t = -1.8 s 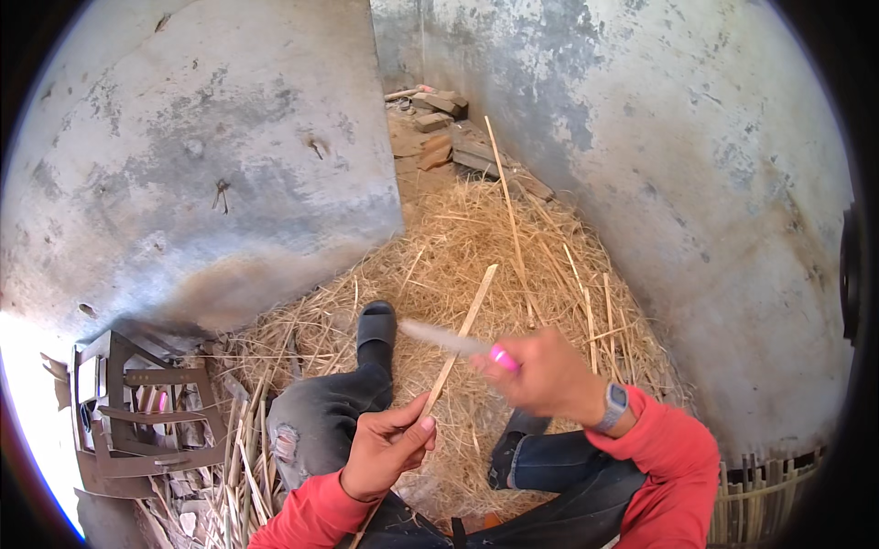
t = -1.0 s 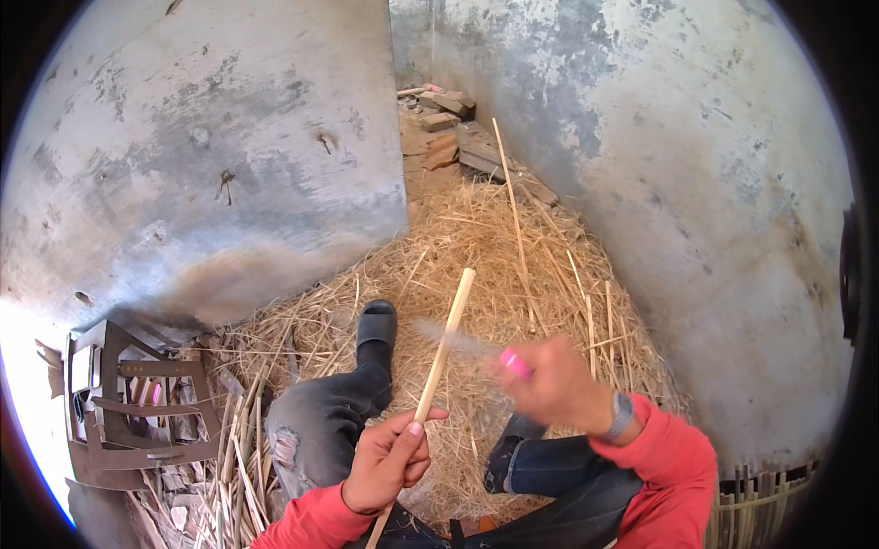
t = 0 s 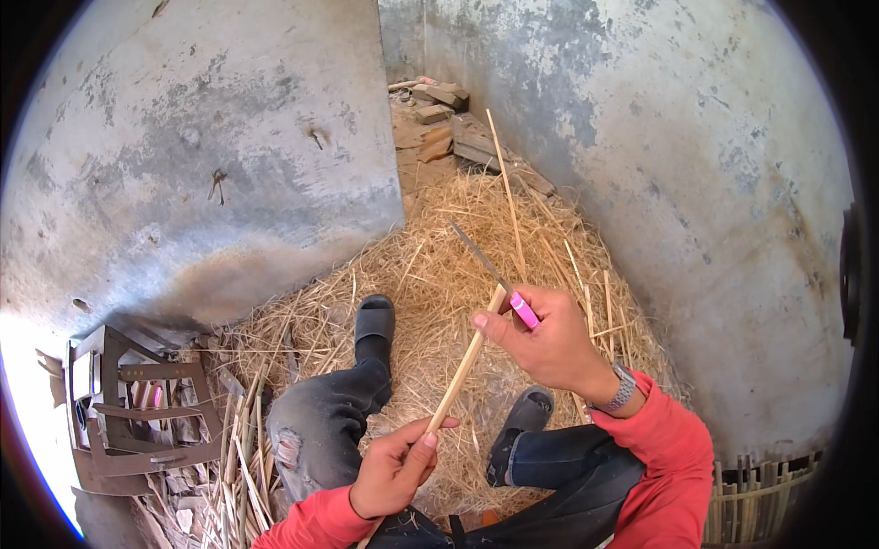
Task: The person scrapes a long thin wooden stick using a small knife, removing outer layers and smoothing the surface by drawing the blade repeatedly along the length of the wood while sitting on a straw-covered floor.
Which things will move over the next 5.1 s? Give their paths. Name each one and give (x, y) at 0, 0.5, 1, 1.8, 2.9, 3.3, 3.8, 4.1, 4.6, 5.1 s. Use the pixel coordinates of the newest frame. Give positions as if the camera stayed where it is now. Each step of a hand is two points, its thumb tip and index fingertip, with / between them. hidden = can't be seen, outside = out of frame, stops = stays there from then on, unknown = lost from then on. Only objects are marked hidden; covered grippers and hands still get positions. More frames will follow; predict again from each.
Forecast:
long thin wooden stick: (439, 413) (437, 410) (414, 404) (425, 416) (431, 419) (429, 416) (430, 418) (434, 420) (421, 414) (421, 416)
small knife with pink handle: (507, 287) (467, 367) (486, 309) (494, 294) (579, 235) (553, 286) (493, 333) (505, 299) (460, 364) (457, 354)
left hand: (433, 438)/(454, 420) (433, 437)/(437, 397) (412, 425)/(416, 384) (425, 422)/(434, 381) (428, 449)/(438, 408) (424, 445)/(430, 404) (428, 444)/(430, 405) (430, 444)/(436, 405) (419, 441)/(421, 404) (417, 445)/(420, 409)
right hand: (480, 317)/(501, 333) (459, 389)/(500, 387) (473, 325)/(513, 327) (492, 308)/(525, 300) (582, 238)/(591, 268) (531, 294)/(554, 312) (474, 345)/(483, 326) (501, 313)/(517, 308) (463, 372)/(488, 370) (464, 355)/(488, 353)

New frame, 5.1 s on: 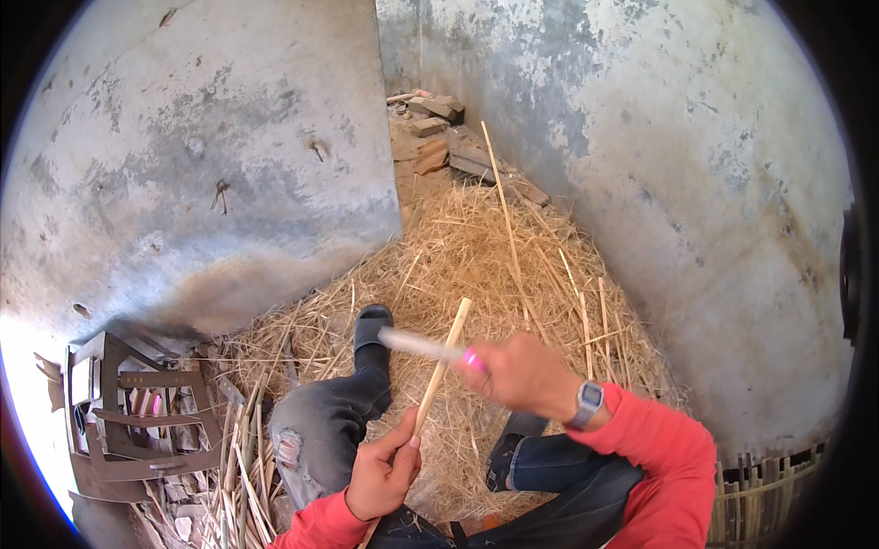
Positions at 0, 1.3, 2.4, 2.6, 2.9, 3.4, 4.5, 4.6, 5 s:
long thin wooden stick: (420, 417) (426, 413) (502, 376) (493, 370) (474, 364) (456, 351) (459, 366) (465, 368) (451, 371)
small knife with pink handle: (455, 355) (541, 275) (630, 215) (603, 238) (519, 301) (468, 326) (511, 240) (529, 223) (467, 325)
left hand: (417, 445)/(419, 410) (415, 443)/(427, 405) (437, 475)/(457, 443) (432, 470)/(450, 432) (427, 458)/(442, 426) (420, 450)/(432, 416) (414, 449)/(441, 430) (418, 449)/(446, 433) (414, 443)/(442, 425)
right hand: (461, 356)/(485, 355) (522, 275)/(530, 307) (637, 220)/(615, 231) (612, 237)/(602, 264) (530, 304)/(541, 325) (481, 329)/(492, 340) (523, 249)/(521, 263) (540, 233)/(536, 249) (477, 323)/(489, 338)

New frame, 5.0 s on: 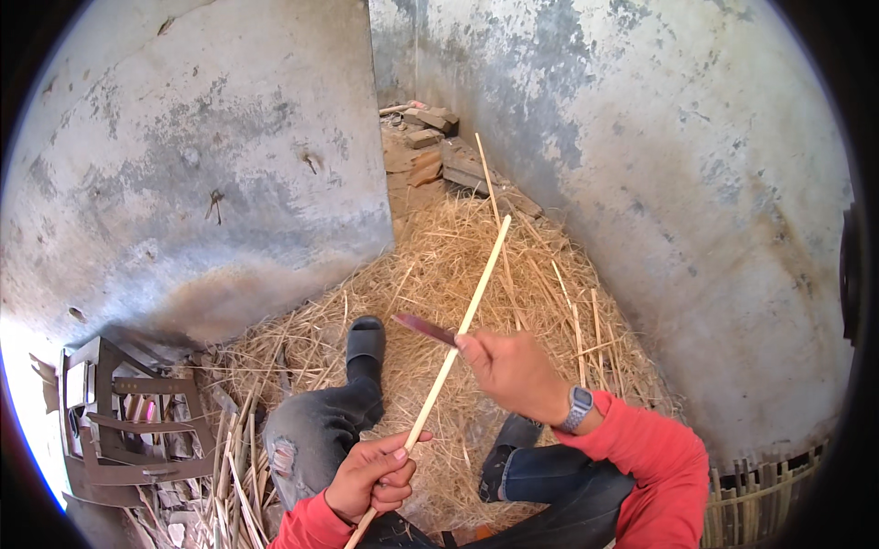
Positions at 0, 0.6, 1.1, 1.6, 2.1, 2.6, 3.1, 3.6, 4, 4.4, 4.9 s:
long thin wooden stick: (438, 384) (459, 369) (510, 354) (471, 345) (452, 346) (492, 370) (465, 374) (463, 369) (460, 358) (459, 350) (463, 351)
small knife with pink handle: (453, 339) (485, 300) (590, 233) (466, 358) (465, 344) (575, 222) (483, 328) (464, 362) (461, 346) (473, 332) (468, 354)
left hand: (401, 454)/(429, 436) (411, 455)/(445, 434) (422, 474)/(445, 453) (405, 461)/(429, 443) (395, 458)/(422, 437) (410, 477)/(444, 457) (405, 465)/(435, 445) (401, 467)/(431, 446) (401, 458)/(430, 437) (399, 456)/(428, 436) (415, 454)/(427, 422)
right hand: (463, 337)/(476, 352) (466, 317)/(482, 340) (590, 240)/(588, 268) (481, 358)/(493, 373) (481, 339)/(491, 362) (574, 226)/(571, 252) (490, 335)/(501, 357) (470, 363)/(489, 394) (473, 350)/(487, 376) (482, 339)/(486, 374) (456, 378)/(476, 384)

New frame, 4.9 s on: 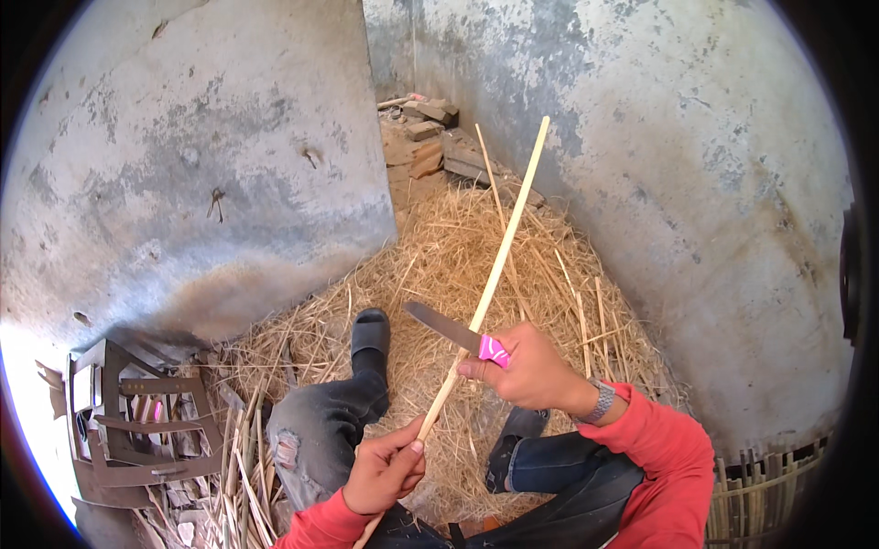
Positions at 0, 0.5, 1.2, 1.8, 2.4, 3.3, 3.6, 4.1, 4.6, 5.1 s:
long thin wooden stick: (468, 340) (448, 334) (459, 341) (468, 333) (473, 338) (519, 345) (547, 372) (485, 369) (482, 382) (494, 387)
small knife with pink handle: (474, 343) (496, 309) (460, 354) (480, 337) (497, 314) (595, 239) (656, 225) (534, 298) (592, 216) (602, 217)
left hand: (421, 445)/(433, 413) (407, 438)/(427, 415) (405, 446)/(432, 425) (418, 449)/(426, 416) (415, 448)/(439, 426) (429, 470)/(461, 455) (438, 487)/(470, 479) (429, 459)/(465, 450) (432, 461)/(454, 438) (440, 466)/(464, 443)
right hand: (462, 368)/(482, 374) (488, 322)/(502, 334) (467, 355)/(487, 382) (462, 366)/(466, 364) (466, 350)/(469, 344) (574, 244)/(548, 265) (639, 219)/(611, 231) (503, 326)/(502, 334) (597, 220)/(601, 254) (610, 221)/(607, 251)

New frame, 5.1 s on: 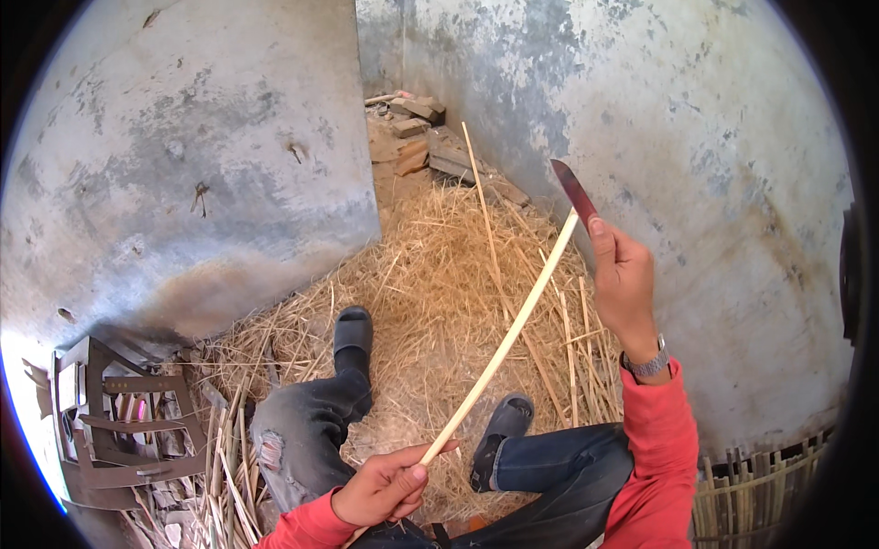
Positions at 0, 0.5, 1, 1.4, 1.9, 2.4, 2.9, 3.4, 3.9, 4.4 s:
long thin wooden stick: (478, 387) (428, 364) (446, 375) (441, 374) (473, 384) (458, 379) (434, 373) (454, 379) (455, 380) (437, 376)
small knife with pink handle: (589, 217) (416, 405) (529, 266) (446, 398) (595, 217) (570, 241) (494, 303) (544, 224) (565, 228) (490, 293)
left hand: (425, 466)/(448, 443) (399, 444)/(422, 421) (397, 453)/(432, 441) (396, 451)/(424, 426) (410, 467)/(436, 447) (418, 463)/(427, 435) (408, 456)/(407, 429) (413, 461)/(412, 436) (414, 464)/(415, 434) (408, 461)/(406, 434)
right hand: (597, 221)/(594, 251) (427, 399)/(459, 403) (540, 268)/(537, 295) (444, 405)/(474, 407) (592, 220)/(595, 262) (564, 245)/(559, 274) (493, 314)/(519, 342) (547, 232)/(561, 272) (577, 234)/(564, 250) (496, 298)/(512, 320)

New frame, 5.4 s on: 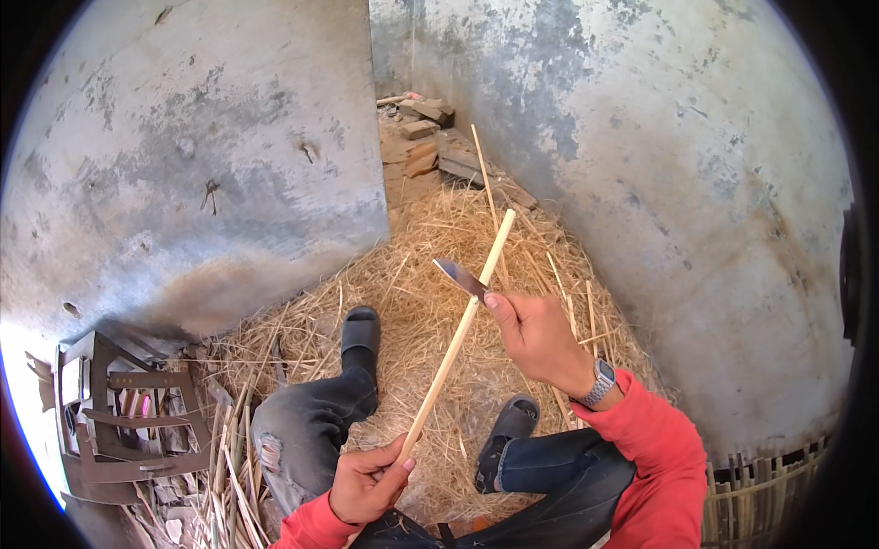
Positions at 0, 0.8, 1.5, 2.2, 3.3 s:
long thin wooden stick: (438, 380) (433, 375) (433, 373) (410, 364) (471, 358)
small knife with pink handle: (483, 294) (471, 284) (510, 230) (427, 325) (552, 238)
left hand: (409, 461)/(416, 434) (412, 458)/(412, 432) (406, 456)/(416, 426) (388, 446)/(408, 420) (414, 477)/(434, 447)
right hand: (491, 299)/(506, 322) (489, 280)/(498, 303) (516, 241)/(520, 267) (446, 325)/(454, 341) (520, 250)/(525, 272)

